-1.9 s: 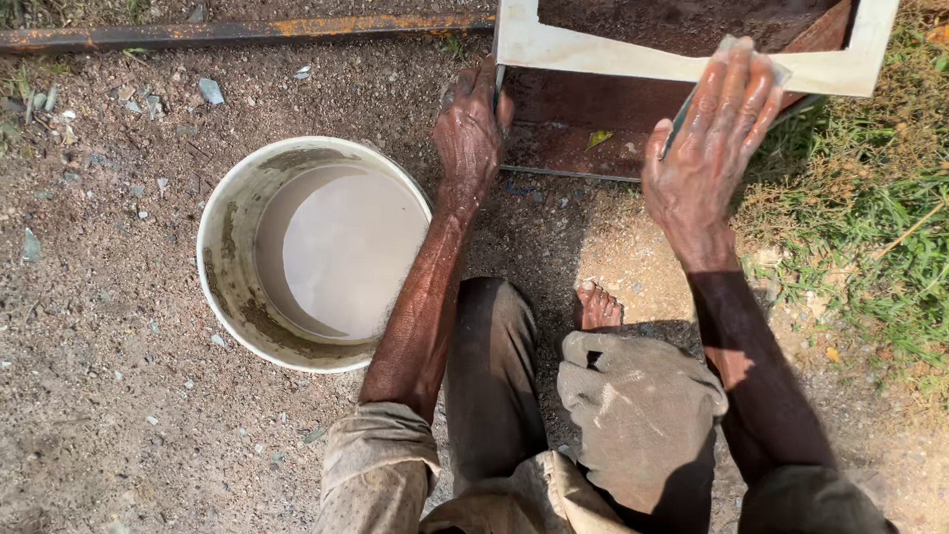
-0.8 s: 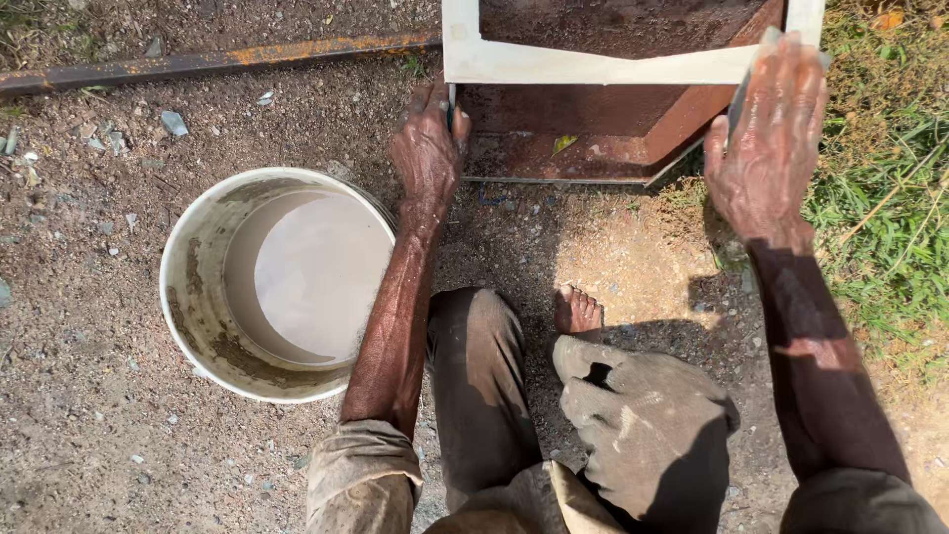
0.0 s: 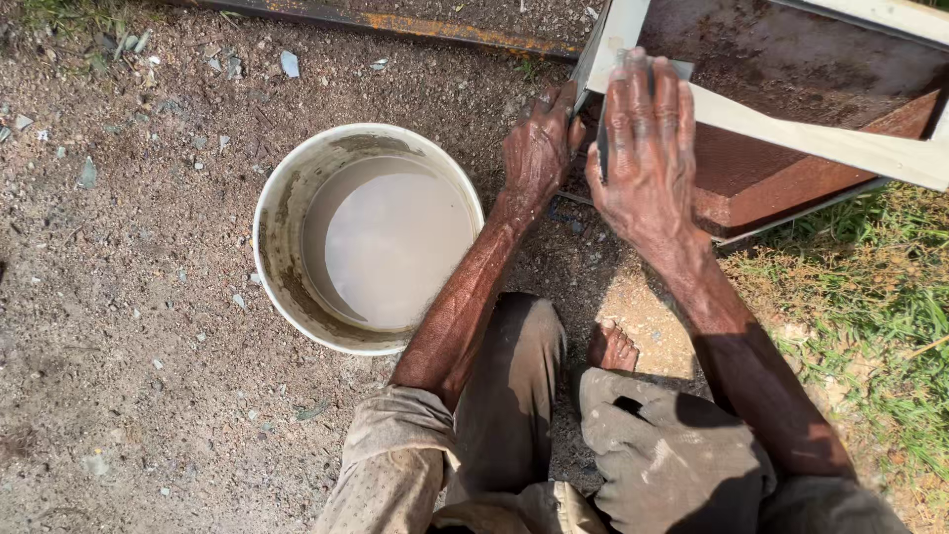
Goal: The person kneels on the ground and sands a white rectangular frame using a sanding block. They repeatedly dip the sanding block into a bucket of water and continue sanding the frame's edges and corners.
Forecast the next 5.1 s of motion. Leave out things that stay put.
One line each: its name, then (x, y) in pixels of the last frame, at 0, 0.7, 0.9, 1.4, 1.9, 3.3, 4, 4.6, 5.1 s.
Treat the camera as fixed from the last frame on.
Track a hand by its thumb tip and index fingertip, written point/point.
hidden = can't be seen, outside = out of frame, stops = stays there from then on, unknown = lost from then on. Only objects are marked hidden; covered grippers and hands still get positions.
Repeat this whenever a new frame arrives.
dark grey folded sandpaper: (641, 101) (759, 142) (572, 90) (572, 102) (760, 161) (816, 183) (690, 171) (656, 145) (633, 142)
left hand: (578, 121)/(566, 84) (577, 127)/(568, 87) (569, 126)/(550, 87) (548, 120)/(542, 100) (535, 126)/(531, 103) (532, 128)/(527, 110) (538, 130)/(530, 106) (553, 134)/(548, 95) (536, 127)/(519, 106)
right hand: (597, 148)/(632, 81) (674, 162)/(729, 104) (558, 151)/(577, 81) (576, 167)/(589, 106) (707, 201)/(764, 144) (746, 216)/(799, 140) (688, 219)/(721, 143) (614, 178)/(649, 106) (599, 193)/(644, 113)

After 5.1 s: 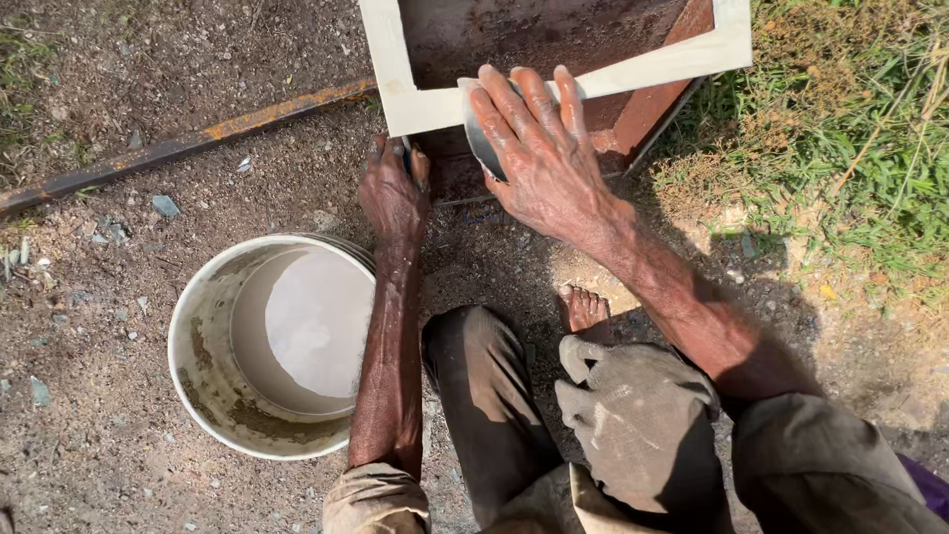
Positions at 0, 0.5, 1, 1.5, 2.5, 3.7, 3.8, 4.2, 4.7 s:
dark grey folded sandpaper: (497, 126) (642, 103) (350, 99) (339, 106) (318, 121) outside outside outside outside
small green sponge: hidden hidden hidden hidden (208, 424) (453, 85) (436, 98) (654, 44) outside
left hand: (417, 147)/(394, 134) (378, 156)/(367, 155) (327, 176)/(315, 188) unknown
right hand: (495, 183)/(490, 100) (599, 147)/(614, 69) (334, 134)/(335, 61) (288, 174)/(292, 101) (309, 134)/(330, 61) outside outside outside outside

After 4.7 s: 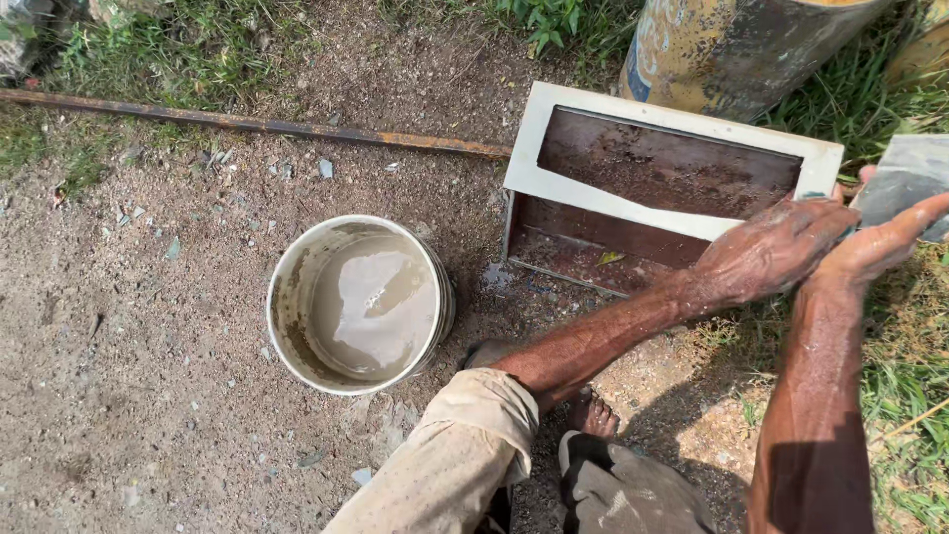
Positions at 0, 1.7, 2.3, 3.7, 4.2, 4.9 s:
dark grey folded sandpaper: (909, 185) (556, 136) (401, 231) (572, 180) (577, 98) (561, 135)
left hand: (832, 262)/(874, 215) (589, 160)/(569, 168) (594, 164)/(607, 163) (558, 195)/(547, 187) (560, 198)/(548, 184) (547, 204)/(540, 185)
right hand: outside/(911, 161) (571, 153)/(567, 129) (416, 240)/(415, 221) (542, 196)/(562, 134) (536, 141)/(577, 89) (525, 168)/(571, 118)

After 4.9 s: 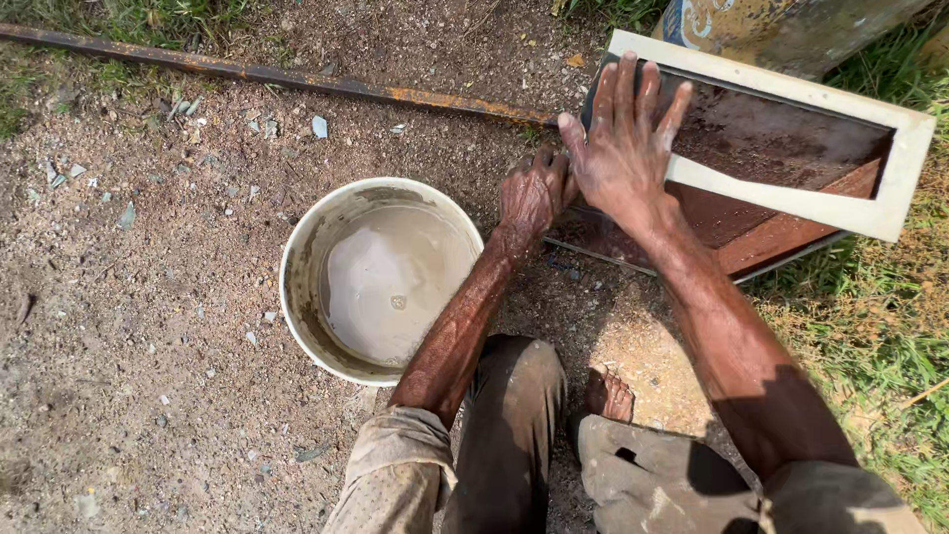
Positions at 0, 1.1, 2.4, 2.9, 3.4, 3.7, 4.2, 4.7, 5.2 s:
dark grey folded sandpaper: (605, 101) (609, 145) (619, 77) (618, 80) (604, 112) (606, 104) (600, 139) (615, 78) (635, 166)
right hand: (566, 136)/(614, 83) (572, 181)/(604, 126) (586, 136)/(620, 91) (580, 138)/(620, 95) (578, 144)/(616, 93) (576, 136)/(616, 90) (569, 166)/(608, 118) (581, 145)/(623, 101) (631, 188)/(648, 140)

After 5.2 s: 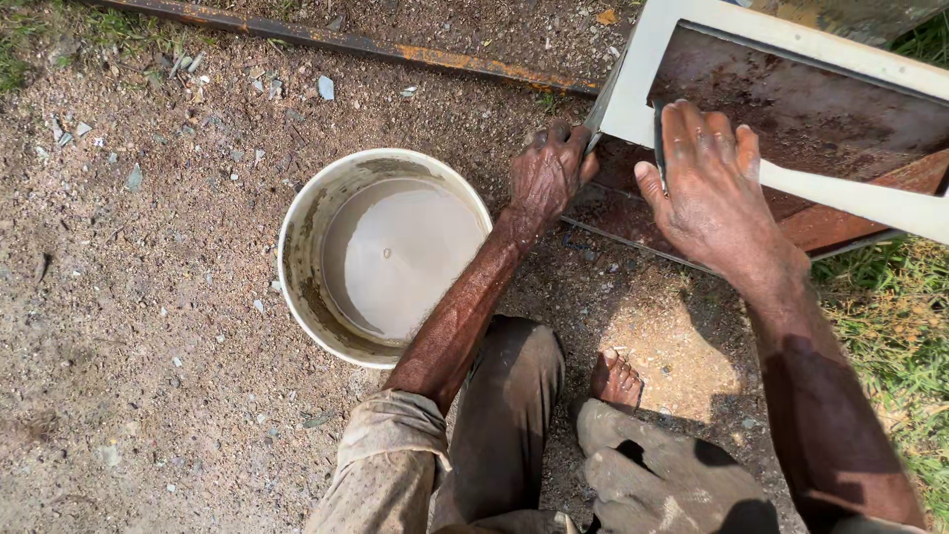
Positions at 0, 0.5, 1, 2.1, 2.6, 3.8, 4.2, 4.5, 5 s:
dark grey folded sandpaper: (663, 142) (676, 146) (731, 128) (687, 148) (725, 157) (644, 19) hidden hidden hidden
left hand: (588, 154)/(580, 133) (599, 153)/(588, 135) (605, 149)/(594, 132) (602, 152)/(590, 131) (599, 152)/(590, 132) (583, 153)/(577, 133) (576, 154)/(572, 131) (566, 158)/(557, 134) (565, 157)/(553, 136)
right hand: (657, 167)/(681, 114) (661, 150)/(671, 103) (711, 158)/(731, 96) (688, 201)/(674, 131) (704, 183)/(707, 111) (594, 56)/outside (842, 23)/(916, 24) (636, 48)/outside (614, 43)/outside

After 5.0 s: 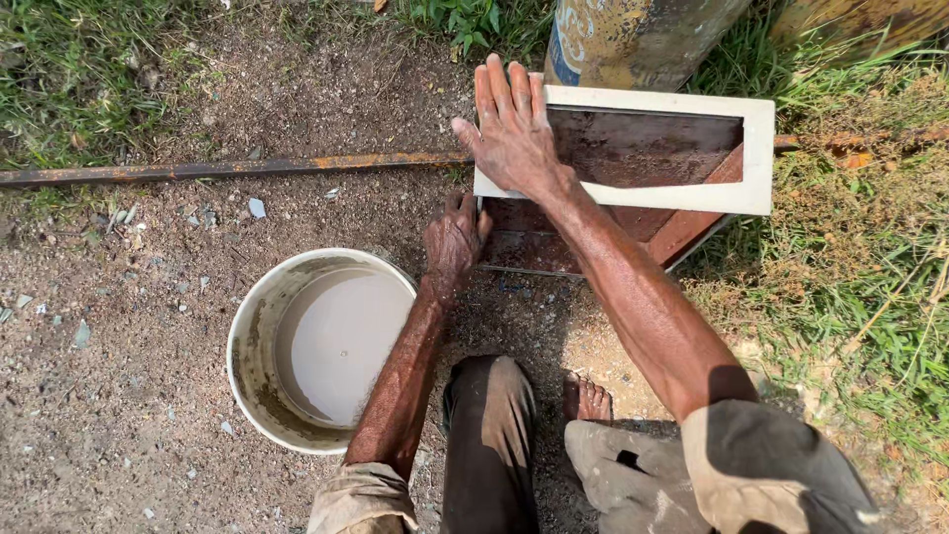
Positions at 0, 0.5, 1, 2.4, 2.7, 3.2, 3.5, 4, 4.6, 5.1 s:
dark grey folded sandpaper: hidden hidden (551, 95) (740, 103) (750, 206) (757, 194) (743, 147) (746, 157) (754, 210) (687, 206)
right hand: (491, 116)/(519, 64) (492, 123)/(519, 72) (502, 119)/(530, 67) (694, 110)/(728, 72) (711, 209)/(745, 153) (717, 214)/(741, 155) (712, 178)/(742, 115) (711, 186)/(744, 125) (697, 228)/(735, 169) (638, 234)/(666, 171)

